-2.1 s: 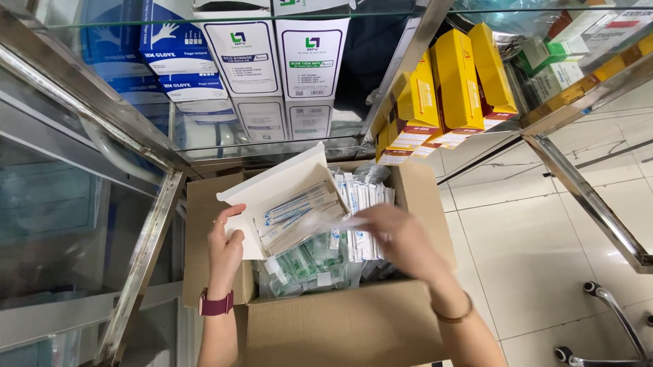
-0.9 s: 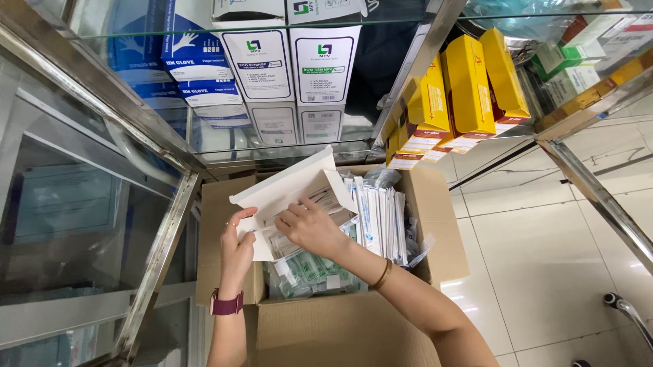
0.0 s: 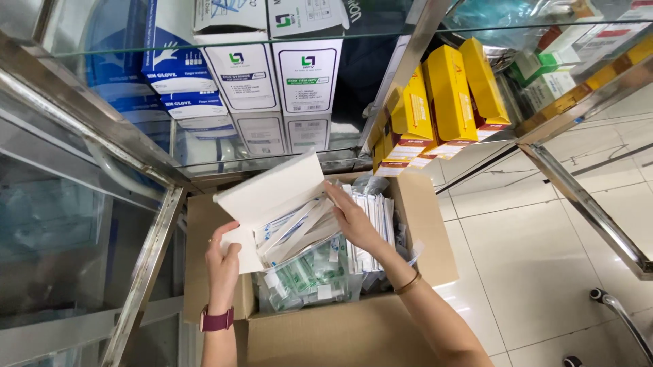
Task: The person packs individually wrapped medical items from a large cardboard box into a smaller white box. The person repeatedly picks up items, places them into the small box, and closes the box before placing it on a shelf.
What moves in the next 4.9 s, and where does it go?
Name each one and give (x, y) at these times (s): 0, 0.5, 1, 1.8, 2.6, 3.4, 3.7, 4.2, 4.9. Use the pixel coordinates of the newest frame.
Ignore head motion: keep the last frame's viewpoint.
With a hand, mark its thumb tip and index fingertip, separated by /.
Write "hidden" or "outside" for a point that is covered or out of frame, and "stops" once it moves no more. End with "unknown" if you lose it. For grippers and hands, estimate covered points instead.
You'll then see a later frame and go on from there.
bunch of wrapped medical packets: hidden hidden (378, 220) (368, 260) (370, 260) (381, 257) (376, 255) (363, 262) (367, 259)
left hand: (236, 247)/(239, 226) (226, 254)/(211, 246) (273, 281)/(276, 274) (349, 280)/(336, 290) (314, 236)/(310, 229) (268, 248)/(271, 234) (286, 253)/(288, 235) (347, 272)/(342, 265) (322, 247)/(318, 237)
right hand: (333, 210)/(326, 184) (365, 219)/(371, 217) (359, 230)/(370, 230) (352, 262)/(350, 258) (364, 249)/(350, 249) (378, 245)/(372, 248) (373, 246)/(367, 244) (361, 255)/(355, 254) (380, 244)/(359, 243)

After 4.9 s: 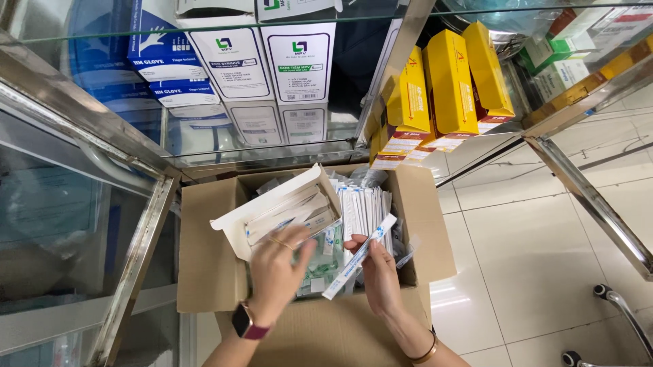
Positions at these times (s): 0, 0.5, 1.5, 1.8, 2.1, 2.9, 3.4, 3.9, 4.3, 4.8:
bunch of wrapped medical packets: (360, 256) (299, 222) hidden hidden hidden hidden hidden hidden hidden hidden
white-blue wrapped medical packet: hidden hidden hidden (392, 228) (404, 223) (290, 220) (290, 220) (290, 220) hidden hidden
white-blue wrapped medical packet: hidden hidden hidden hidden hidden hidden (390, 229) (393, 219) (280, 222) (289, 220)
left hand: (313, 243)/(308, 233) (275, 236)/(283, 224) (274, 237)/(269, 225) (290, 240)/(281, 237) (278, 226)/(269, 208) (234, 245)/(242, 215) (239, 247)/(233, 209) stops
right hand: (374, 242)/(353, 240) (383, 246)/(388, 225) (379, 230)/(394, 205) (386, 232)/(399, 206) (401, 230)/(411, 206) (343, 211)/(339, 202) (373, 225)/(389, 223) (390, 222)/(399, 223) (293, 231)/(283, 220) (294, 231)/(291, 228)

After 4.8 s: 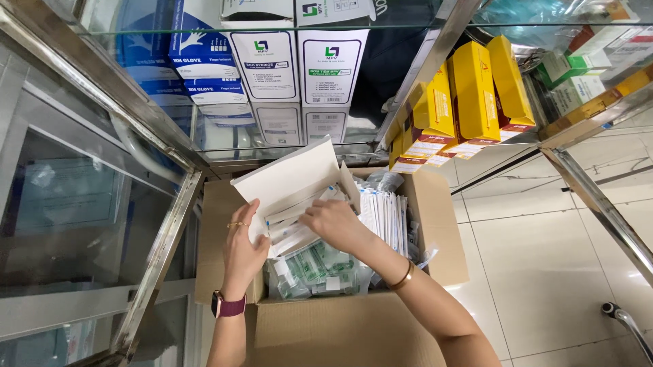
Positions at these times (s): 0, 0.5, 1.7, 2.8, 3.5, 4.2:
white-blue wrapped medical packet: hidden hidden (403, 228) (311, 211) stops
white-blue wrapped medical packet: hidden hidden hidden hidden (403, 229) (377, 217)
right hand: (314, 226)/(310, 224) (333, 229)/(332, 225) (400, 231)/(407, 211) (309, 218)/(297, 206) (385, 228)/(403, 228) (372, 228)/(377, 219)

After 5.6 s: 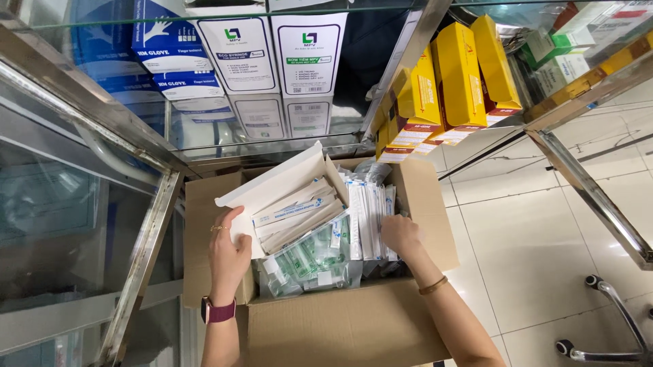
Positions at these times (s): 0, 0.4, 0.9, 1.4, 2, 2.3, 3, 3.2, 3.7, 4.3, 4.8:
white-blue wrapped medical packet: (390, 219) (399, 204) (281, 227) (289, 214) hidden hidden hidden hidden hidden hidden hidden
white-blue wrapped medical packet: hidden hidden hidden hidden (373, 216) (374, 217) (284, 239) (290, 219) (291, 217) hidden hidden
right hand: (385, 225)/(389, 227) (403, 216)/(409, 220) (308, 222)/(293, 212) (314, 211)/(301, 200) (377, 220)/(385, 221) (366, 220)/(378, 221) (309, 231)/(290, 224) (309, 217)/(296, 211) (307, 214)/(303, 211) (344, 201)/(342, 196) (354, 220)/(374, 218)

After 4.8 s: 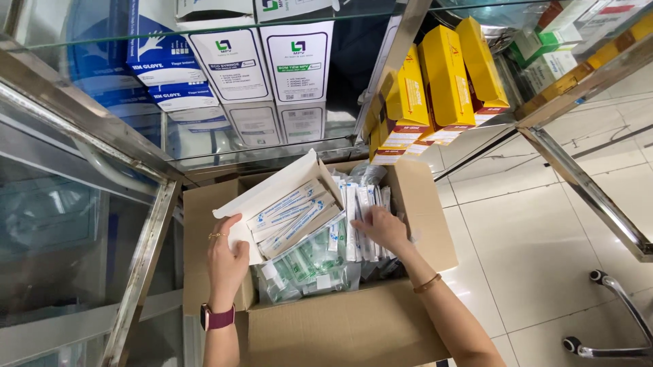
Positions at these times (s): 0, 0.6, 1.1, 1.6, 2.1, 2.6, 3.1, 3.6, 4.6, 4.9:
white-blue wrapped medical packet: (367, 219) (382, 212) (282, 229) (288, 219) hidden hidden hidden hidden hidden hidden
white-blue wrapped medical packet: hidden hidden hidden hidden (368, 222) (374, 217) (289, 233) (289, 220) hidden hidden
right hand: (354, 223)/(374, 221) (378, 213)/(377, 211) (295, 233)/(278, 224) (301, 221)/(282, 204) (361, 224)/(375, 219) (370, 217)/(378, 217) (312, 239)/(312, 225) (302, 227)/(294, 222) (355, 224)/(363, 225) (358, 224)/(365, 223)

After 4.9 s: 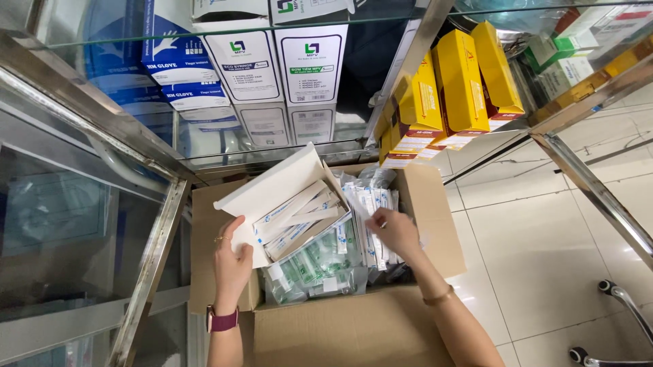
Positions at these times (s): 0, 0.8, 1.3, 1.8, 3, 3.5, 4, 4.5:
small white cardboard box: (285, 208) (267, 223) (260, 218) (260, 220) (264, 217) stops
white-blue wrapped medical packet: (362, 213) (273, 229) hidden hidden hidden hidden hidden hidden
white-blue wrapped medical packet: hidden hidden (338, 213) (301, 248) hidden hidden hidden hidden
pair of wrapped medical packets: hidden hidden hidden hidden (365, 223) (377, 218) (277, 239) (274, 228)
left hand: (245, 244)/(242, 217) (217, 260)/(220, 229) (211, 257)/(212, 227) (210, 258)/(211, 229) (213, 251)/(214, 225) stops
right hand: (365, 225)/(373, 225) (296, 242)/(282, 228) (331, 232)/(349, 225) (330, 242)/(321, 236) (355, 226)/(367, 220) (376, 212)/(375, 212) (284, 245)/(271, 241) (272, 235)/(259, 228)

